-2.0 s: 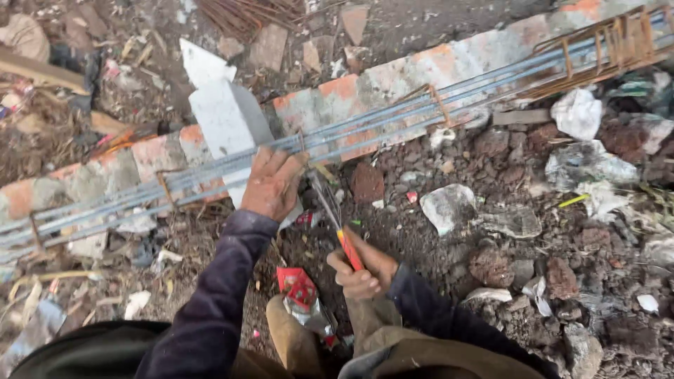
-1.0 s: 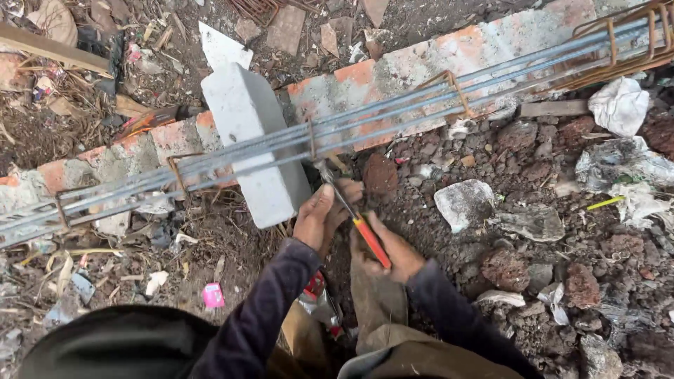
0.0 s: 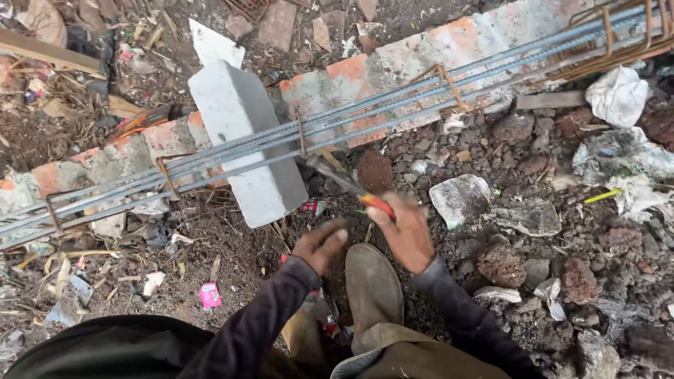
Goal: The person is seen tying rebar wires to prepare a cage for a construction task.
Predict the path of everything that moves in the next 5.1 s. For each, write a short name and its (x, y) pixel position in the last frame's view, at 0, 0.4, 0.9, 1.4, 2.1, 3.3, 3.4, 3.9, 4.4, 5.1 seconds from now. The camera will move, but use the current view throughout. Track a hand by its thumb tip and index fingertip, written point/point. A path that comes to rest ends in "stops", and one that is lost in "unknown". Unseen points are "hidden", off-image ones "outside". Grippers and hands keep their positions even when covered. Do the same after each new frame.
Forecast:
pliers with orange-red handles: (360, 195) (351, 211) (364, 211) (377, 202) (364, 198) (358, 195) (361, 191) (368, 189) (374, 193) (380, 191)
thin tie wire: hidden hidden hidden (450, 238) (432, 211) hidden hidden hidden hidden hidden
left hand: (344, 236)/(345, 224) (328, 198)/(338, 184) (343, 197)/(340, 181) (352, 166)/(356, 178) (329, 164)/(328, 183) (312, 169)/(329, 180) (311, 170)/(332, 183) (318, 164)/(337, 180) (329, 167)/(345, 186) (335, 162)/(349, 181)
right hand: (374, 219)/(375, 220) (357, 236)/(362, 224) (380, 226)/(370, 239) (472, 250)/(461, 241) (436, 211)/(450, 217) (478, 225)/(472, 257) (534, 210)/(509, 239) (428, 221)/(453, 186) (468, 207)/(474, 209) (457, 229)/(467, 198)

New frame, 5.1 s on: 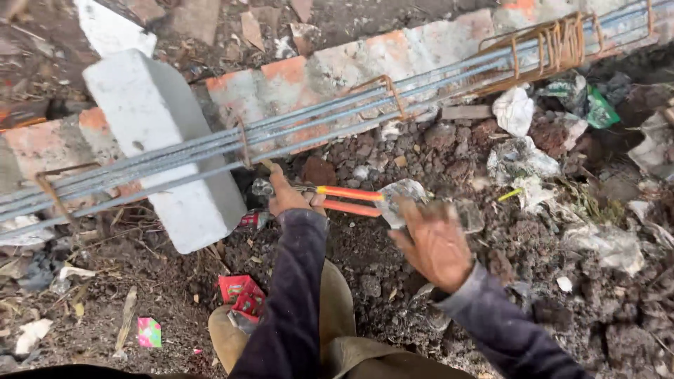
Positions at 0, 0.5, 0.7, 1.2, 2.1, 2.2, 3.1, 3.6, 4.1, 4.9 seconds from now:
pliers with orange-red handles: (319, 195) (330, 202) (334, 196) (338, 195) (346, 203) (345, 197) (365, 176) (381, 160) stops
thin tie wire: hidden hidden hidden hidden (359, 156) (357, 156) (395, 152) (397, 108) stops
left hand: (271, 167)/(287, 186) (293, 164)/(302, 188) (293, 160)/(299, 184) (294, 167)/(304, 190) (354, 162)/(352, 176) (349, 161)/(350, 168) (388, 149)/(393, 135) (361, 134)/(354, 118) (369, 119)/(373, 112) (372, 144)/(376, 134)
right hand: (399, 230)/(407, 199) (470, 202)/(470, 187) (396, 217)/(409, 196) (410, 227)/(406, 237) (365, 174)/(374, 145) (362, 170)/(367, 153) (398, 167)/(389, 176) (417, 97)/(422, 100) (413, 103)/(433, 111) (412, 117)/(415, 119)

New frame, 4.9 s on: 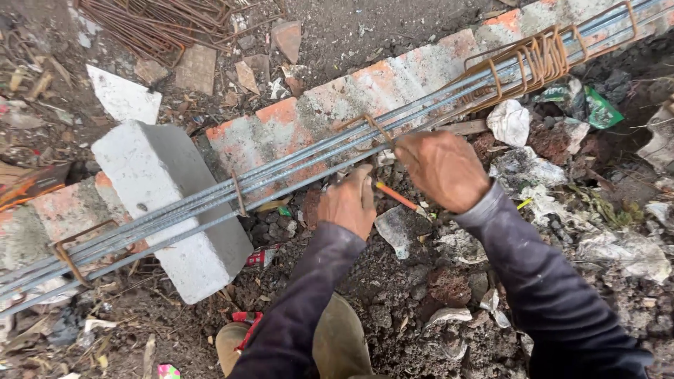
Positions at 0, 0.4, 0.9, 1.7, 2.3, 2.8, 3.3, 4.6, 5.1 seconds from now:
thin tie wire: (388, 145) (398, 142) (398, 147) (391, 152) (393, 158) hidden hidden hidden hidden
left hand: (368, 178)/(371, 167) (376, 152)/(389, 135) (384, 156)/(385, 145) (383, 160)/(384, 146) (377, 161)/(385, 124) (383, 158)/(387, 129) (386, 153)/(385, 141) (388, 156)/(391, 138) (385, 154)/(386, 143)
right hand: (401, 151)/(405, 151) (407, 142)/(413, 151) (409, 152)/(401, 151) (384, 156)/(386, 162) (406, 169)/(398, 157) (401, 152)/(404, 136) outside (539, 112)/(560, 85) (382, 155)/(391, 125)

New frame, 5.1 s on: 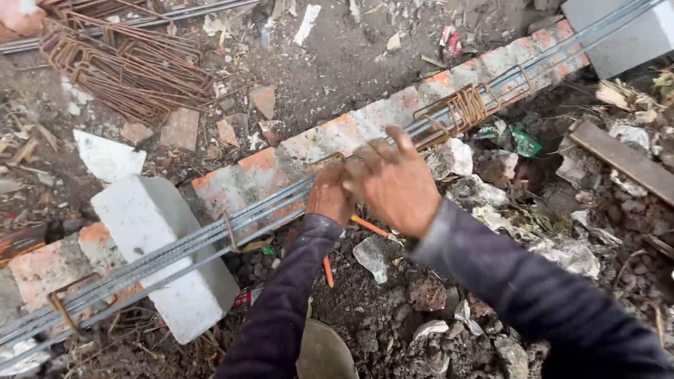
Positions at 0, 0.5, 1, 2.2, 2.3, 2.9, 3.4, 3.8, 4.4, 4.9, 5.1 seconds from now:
pliers with orange-red handles: (348, 225) (348, 225) (348, 225) (336, 240) (331, 239) (381, 263) (393, 245) (399, 232) (393, 233) (405, 223) (402, 228)
left hand: (354, 186)/(354, 177) (353, 190)/(350, 175) (351, 191)/(355, 181) (341, 190)/(354, 179) (343, 189)/(353, 178) (347, 190)/(356, 176) stops
right hand: (351, 184)/(355, 160) (378, 181)/(370, 175) (364, 200)/(368, 197) (337, 233)/(343, 210) (336, 235)/(344, 226) (371, 261)/(369, 259) (395, 244)/(379, 236) (391, 229)/(381, 214) (380, 242)/(388, 224) (413, 235)/(412, 240) (412, 228)/(408, 238)

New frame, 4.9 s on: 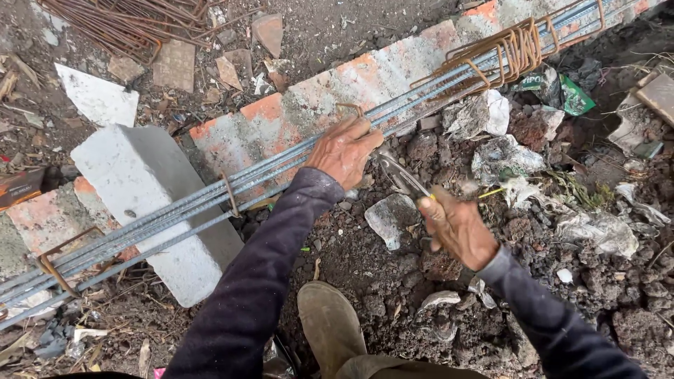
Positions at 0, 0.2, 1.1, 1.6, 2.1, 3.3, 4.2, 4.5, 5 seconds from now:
pliers with orange-red handles: (427, 197) (424, 203) (440, 186) (443, 147) (418, 208) (422, 210) (416, 220) (414, 214) (402, 234)
left hand: (366, 152)/(376, 141) (364, 149)/(376, 138) (359, 158)/(373, 136) (354, 159)/(367, 136) (383, 179)/(418, 160) (415, 197)/(406, 198) (411, 207)/(413, 199) (404, 207)/(402, 204) (404, 209)/(400, 205)
right hand: (434, 208)/(431, 212) (434, 201)/(428, 211) (446, 196)/(454, 185) (455, 161)/(470, 137) (441, 212)/(429, 245) (420, 226)/(439, 203) (436, 210)/(424, 234) (435, 209)/(416, 229) (413, 216)/(399, 240)

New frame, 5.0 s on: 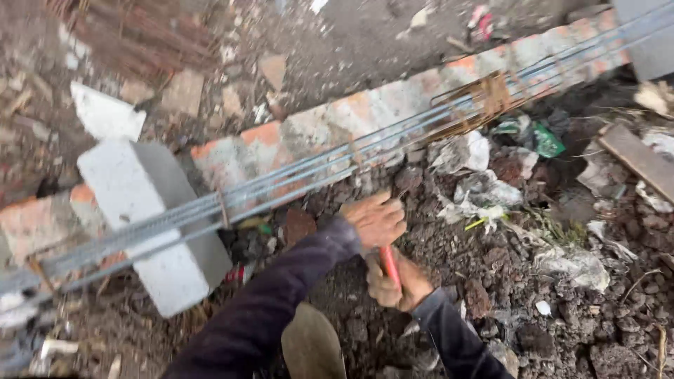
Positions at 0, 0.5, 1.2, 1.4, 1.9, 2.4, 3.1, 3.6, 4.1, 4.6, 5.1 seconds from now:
pliers with orange-red handles: (385, 246) (378, 238) (373, 230) (382, 222) (387, 216) (422, 213) (332, 211) outside outside outside outside
left hand: (389, 224)/(385, 219) (387, 222)/(391, 216) (293, 194)/(335, 166) (259, 186)/(294, 163) (226, 149)/(258, 128) (134, 110)/(157, 89) (186, 181)/(185, 187) outside outside outside outside
right hand: (397, 230)/(383, 253) (384, 239)/(366, 267) (365, 261)/(366, 251) (363, 241)/(381, 219) (394, 230)/(420, 220) (412, 223)/(435, 206) (340, 245)/(340, 238) (139, 219)/(146, 174) (235, 258)/(286, 263) outside outside

